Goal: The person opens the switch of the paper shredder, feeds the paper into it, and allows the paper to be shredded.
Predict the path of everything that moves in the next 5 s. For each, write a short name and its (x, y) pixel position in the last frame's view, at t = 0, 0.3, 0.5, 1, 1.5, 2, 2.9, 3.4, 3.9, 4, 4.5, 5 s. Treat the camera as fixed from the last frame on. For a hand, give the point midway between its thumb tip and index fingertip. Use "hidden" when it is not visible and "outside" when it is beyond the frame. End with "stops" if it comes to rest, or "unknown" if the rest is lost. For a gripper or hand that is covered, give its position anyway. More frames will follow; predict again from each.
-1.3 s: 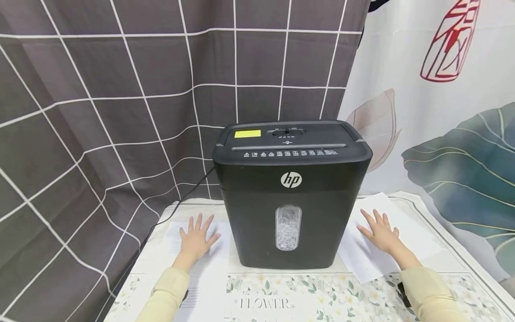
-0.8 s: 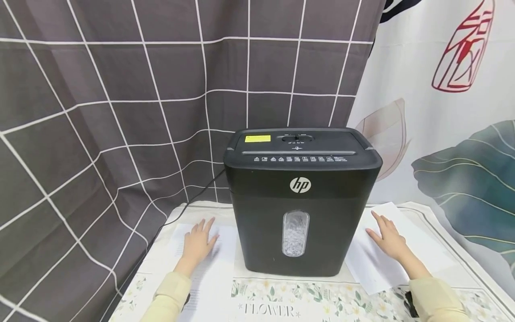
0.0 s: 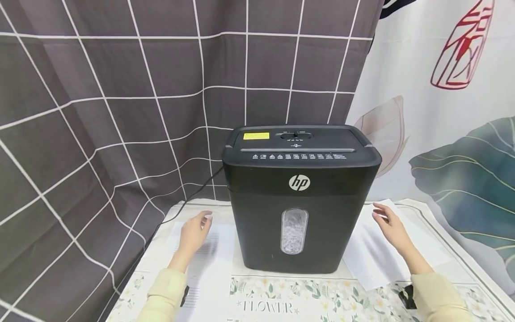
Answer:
left hand: (213, 216) (213, 211) (214, 207) (216, 195) (212, 175) (223, 153) (295, 120) (300, 127) unknown
right hand: (379, 210) (380, 207) (377, 206) (379, 190) (388, 170) (383, 147) (370, 140) stops

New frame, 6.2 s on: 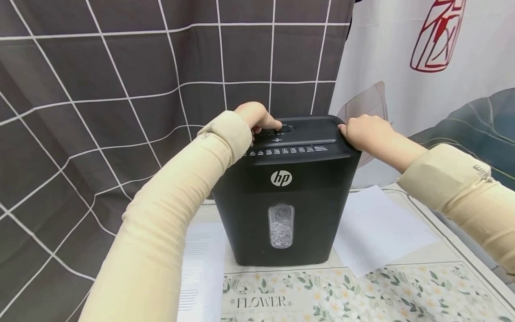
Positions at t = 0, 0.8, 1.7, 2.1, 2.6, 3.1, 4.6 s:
left hand: (274, 128) (271, 129) (290, 131) (289, 130) (276, 129) (270, 128) (197, 145)
right hand: (353, 129) (352, 129) (346, 130) (348, 130) (348, 129) (353, 129) (367, 138)

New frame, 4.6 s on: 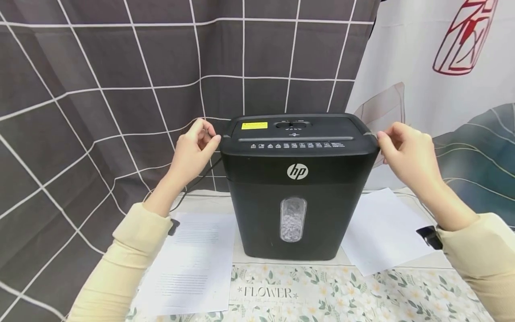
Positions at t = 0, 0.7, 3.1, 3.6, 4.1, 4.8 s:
left hand: (217, 135) (204, 183) unknown
right hand: (386, 137) (395, 166) (222, 255) (222, 257) stops

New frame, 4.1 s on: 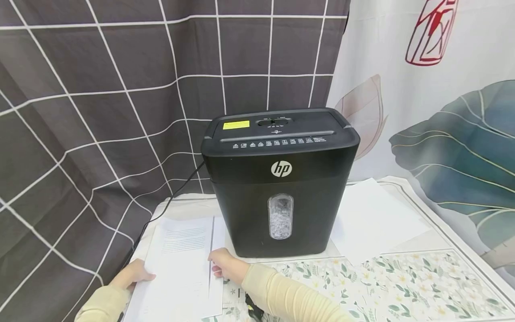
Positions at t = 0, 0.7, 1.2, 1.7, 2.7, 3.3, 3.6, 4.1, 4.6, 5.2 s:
printed paper sheet: (178, 267) (179, 262) (172, 261) (163, 247) (147, 207) (150, 173) (167, 143) (229, 81) (272, 70) (276, 75)
right hand: (212, 261) (210, 263) (212, 253) (200, 245) (204, 191) (223, 160) (247, 131) (299, 83) (332, 81) (333, 94)

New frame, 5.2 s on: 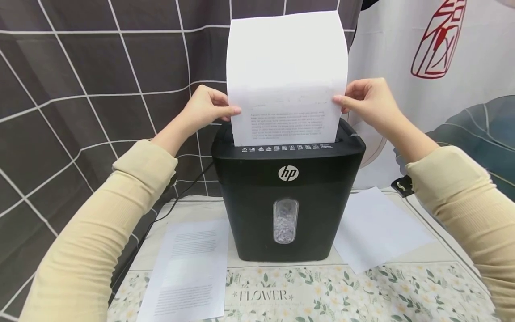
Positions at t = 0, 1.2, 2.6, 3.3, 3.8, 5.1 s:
printed paper sheet: (286, 82) (286, 108) (287, 101) (286, 112) (286, 120) (285, 141)
left hand: (240, 109) (241, 122) (247, 123) (245, 125) (242, 126) (239, 131)
right hand: (340, 102) (337, 114) (333, 114) (335, 115) (338, 116) (335, 120)

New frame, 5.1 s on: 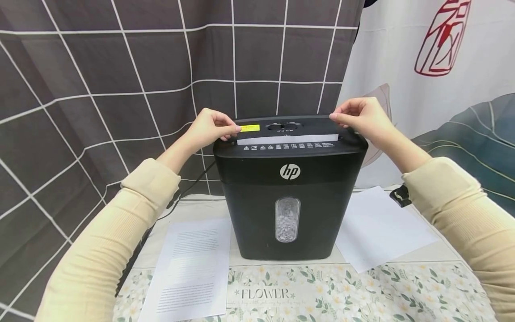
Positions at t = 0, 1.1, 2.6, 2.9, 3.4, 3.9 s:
left hand: (241, 130) (205, 143) (186, 235) (176, 254) (166, 264) (170, 265)
right hand: (337, 118) (349, 115) (274, 227) (251, 252) (239, 273) (232, 266)

